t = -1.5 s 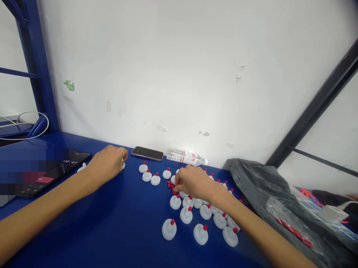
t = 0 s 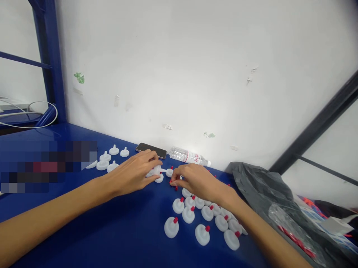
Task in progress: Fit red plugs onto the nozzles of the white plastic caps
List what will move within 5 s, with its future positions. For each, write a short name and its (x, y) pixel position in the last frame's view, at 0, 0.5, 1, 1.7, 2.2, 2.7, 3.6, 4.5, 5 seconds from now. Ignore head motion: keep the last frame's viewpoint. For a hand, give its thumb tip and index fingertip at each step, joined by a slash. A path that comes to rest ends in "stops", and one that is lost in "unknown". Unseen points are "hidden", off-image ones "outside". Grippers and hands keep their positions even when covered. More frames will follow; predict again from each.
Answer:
white plastic nozzle cap: (156, 170) (160, 176) (160, 167) (165, 173) (147, 162) (138, 168) stops
white plastic nozzle cap: (125, 153) (125, 153) (125, 153) (125, 153) (125, 153) (127, 154) (130, 157) (161, 168) (163, 163)
small red plug: (172, 179) (169, 179) (170, 166) (170, 168) (155, 160) (139, 163) stops
left hand: (158, 174)/(162, 167) (158, 179)/(165, 174) (164, 173)/(167, 162) (168, 178)/(171, 168) (153, 162)/(151, 161) (142, 165)/(141, 160) (131, 158)/(132, 154) (163, 173)/(171, 165) (165, 167)/(172, 156)
right hand: (171, 183)/(173, 187) (169, 179)/(171, 183) (171, 165)/(172, 173) (172, 166)/(170, 176) (177, 165)/(179, 173) (177, 186)/(179, 189) (178, 180)/(177, 185) (169, 165)/(169, 166) (171, 161)/(170, 171)

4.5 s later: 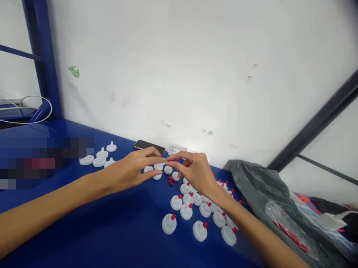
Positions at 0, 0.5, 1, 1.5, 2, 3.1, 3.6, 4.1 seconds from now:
white plastic nozzle cap: (158, 165) (160, 160) (162, 166) (159, 185) (163, 200) stops
white plastic nozzle cap: (109, 164) (109, 164) (109, 164) (109, 164) (116, 165) (154, 160) (157, 165) (158, 163)
small red plug: (167, 163) (168, 160) (169, 162) (167, 178) (166, 193) stops
left hand: (161, 170)/(169, 162) (163, 164)/(170, 153) (161, 169)/(171, 158) (129, 146)/(123, 152) (118, 164)/(118, 164) (155, 168)/(162, 163) (156, 172)/(164, 170) (162, 169)/(168, 155)
right hand: (167, 162)/(167, 163) (168, 158)/(168, 168) (169, 160)/(174, 176) (164, 182)/(170, 188) (169, 176)/(177, 185) (169, 175)/(170, 176) (169, 168)/(170, 170) (170, 163)/(168, 165)

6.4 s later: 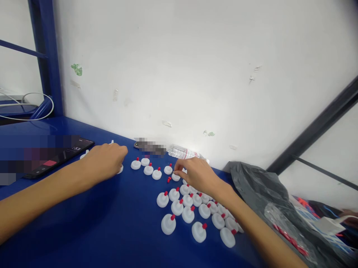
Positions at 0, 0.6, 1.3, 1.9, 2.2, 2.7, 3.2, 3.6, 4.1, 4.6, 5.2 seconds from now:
white plastic nozzle cap: (120, 168) (143, 160) (155, 167) (156, 167) (158, 161) (159, 169) (155, 176) (148, 183) (146, 187) stops
white plastic nozzle cap: (103, 153) (103, 153) (103, 153) (103, 153) (103, 153) (103, 153) (103, 153) (103, 153) (110, 156) (114, 158) (153, 160)
small red plug: hidden (176, 157) (167, 165) (163, 163) (168, 162) (166, 169) (163, 175) (151, 178) (148, 180) stops
left hand: (122, 160)/(119, 165) (143, 161)/(143, 157) (158, 171)/(158, 164) (160, 171)/(159, 165) (164, 169)/(166, 154) (164, 176)/(169, 163) (160, 180)/(160, 178) (159, 181)/(160, 177) (122, 142)/(112, 153) (113, 153)/(113, 154) (154, 164)/(160, 156)
right hand: (176, 172)/(177, 174) (179, 159)/(176, 159) (166, 168)/(163, 169) (168, 164)/(162, 165) (169, 163)/(164, 162) (170, 165)/(165, 176) (191, 168)/(193, 174) (194, 183)/(199, 181) (189, 182)/(189, 176) (194, 170)/(190, 173) (175, 163)/(172, 165)

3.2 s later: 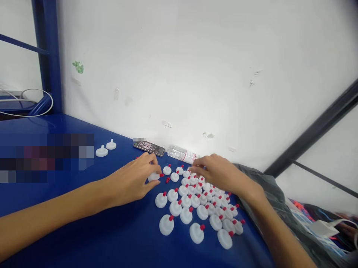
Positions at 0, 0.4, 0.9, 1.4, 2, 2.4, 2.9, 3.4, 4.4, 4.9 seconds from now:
white plastic nozzle cap: (154, 176) (147, 183) (144, 187) stops
white plastic nozzle cap: (102, 152) (102, 152) (109, 155) (114, 157) (153, 160) (157, 170) (157, 166) (158, 171) (161, 173) (160, 191)
small red plug: (162, 175) (150, 178) (147, 180) stops
small red plug: hidden hidden hidden hidden (173, 164) (166, 170) (166, 166) (166, 171) (163, 178) (162, 181)
left hand: (159, 180)/(160, 178) (158, 181)/(159, 177) (122, 142)/(111, 152) (113, 152)/(112, 154) (154, 164)/(160, 156) (161, 175)/(159, 167) (163, 175)/(164, 162) (164, 177)/(166, 168) (138, 140)/(131, 143) unknown
right hand: (190, 169)/(192, 175) (193, 184)/(197, 182) (187, 183)/(188, 177) (193, 171)/(189, 174) (175, 164)/(171, 165) (168, 170)/(163, 172) (168, 166)/(169, 179) (171, 174)/(170, 181) (166, 173)/(173, 182) (170, 171)/(172, 178)

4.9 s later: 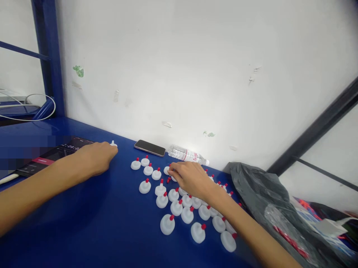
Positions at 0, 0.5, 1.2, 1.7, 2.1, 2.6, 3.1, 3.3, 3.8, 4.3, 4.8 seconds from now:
white plastic nozzle cap: hidden (130, 164) (149, 166) (152, 165) (157, 167) (158, 163) (137, 167) (129, 175) (132, 171) (147, 163) (148, 168)
small red plug: hidden hidden (161, 168) (162, 170) (163, 167) (166, 164) (140, 177) (131, 182) (140, 178) (150, 173) (162, 167)
right hand: (170, 171)/(173, 178) (170, 180)/(169, 184) (163, 169)/(159, 170) (162, 170)/(158, 167) (162, 167)/(164, 167) (165, 162)/(169, 161) (166, 167)/(164, 169) (166, 169)/(164, 171) (165, 171)/(162, 173) (159, 172)/(158, 168) (160, 169)/(158, 170)

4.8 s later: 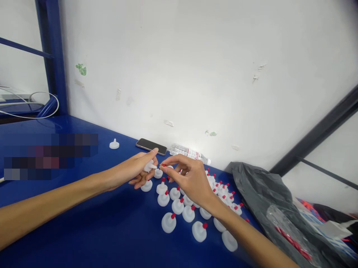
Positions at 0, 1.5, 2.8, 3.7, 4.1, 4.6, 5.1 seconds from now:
white plastic nozzle cap: (149, 166) (160, 165) (136, 173) (135, 177) stops
white plastic nozzle cap: (114, 144) (114, 144) (114, 144) hidden hidden (141, 144) (161, 159)
small red plug: (163, 165) (170, 165) (142, 168) (138, 170) (138, 170) (138, 170) hidden
left hand: (164, 150)/(155, 169) (169, 174)/(170, 159) (143, 172)/(141, 174) (124, 151)/(120, 147) (123, 152)/(120, 147) (148, 148)/(152, 143) (162, 164)/(166, 154)
right hand: (161, 167)/(160, 168) (173, 166)/(168, 171) (162, 180)/(161, 181) (170, 178)/(166, 179) (168, 180)/(166, 182) (173, 163)/(167, 159) (168, 160)/(172, 158)

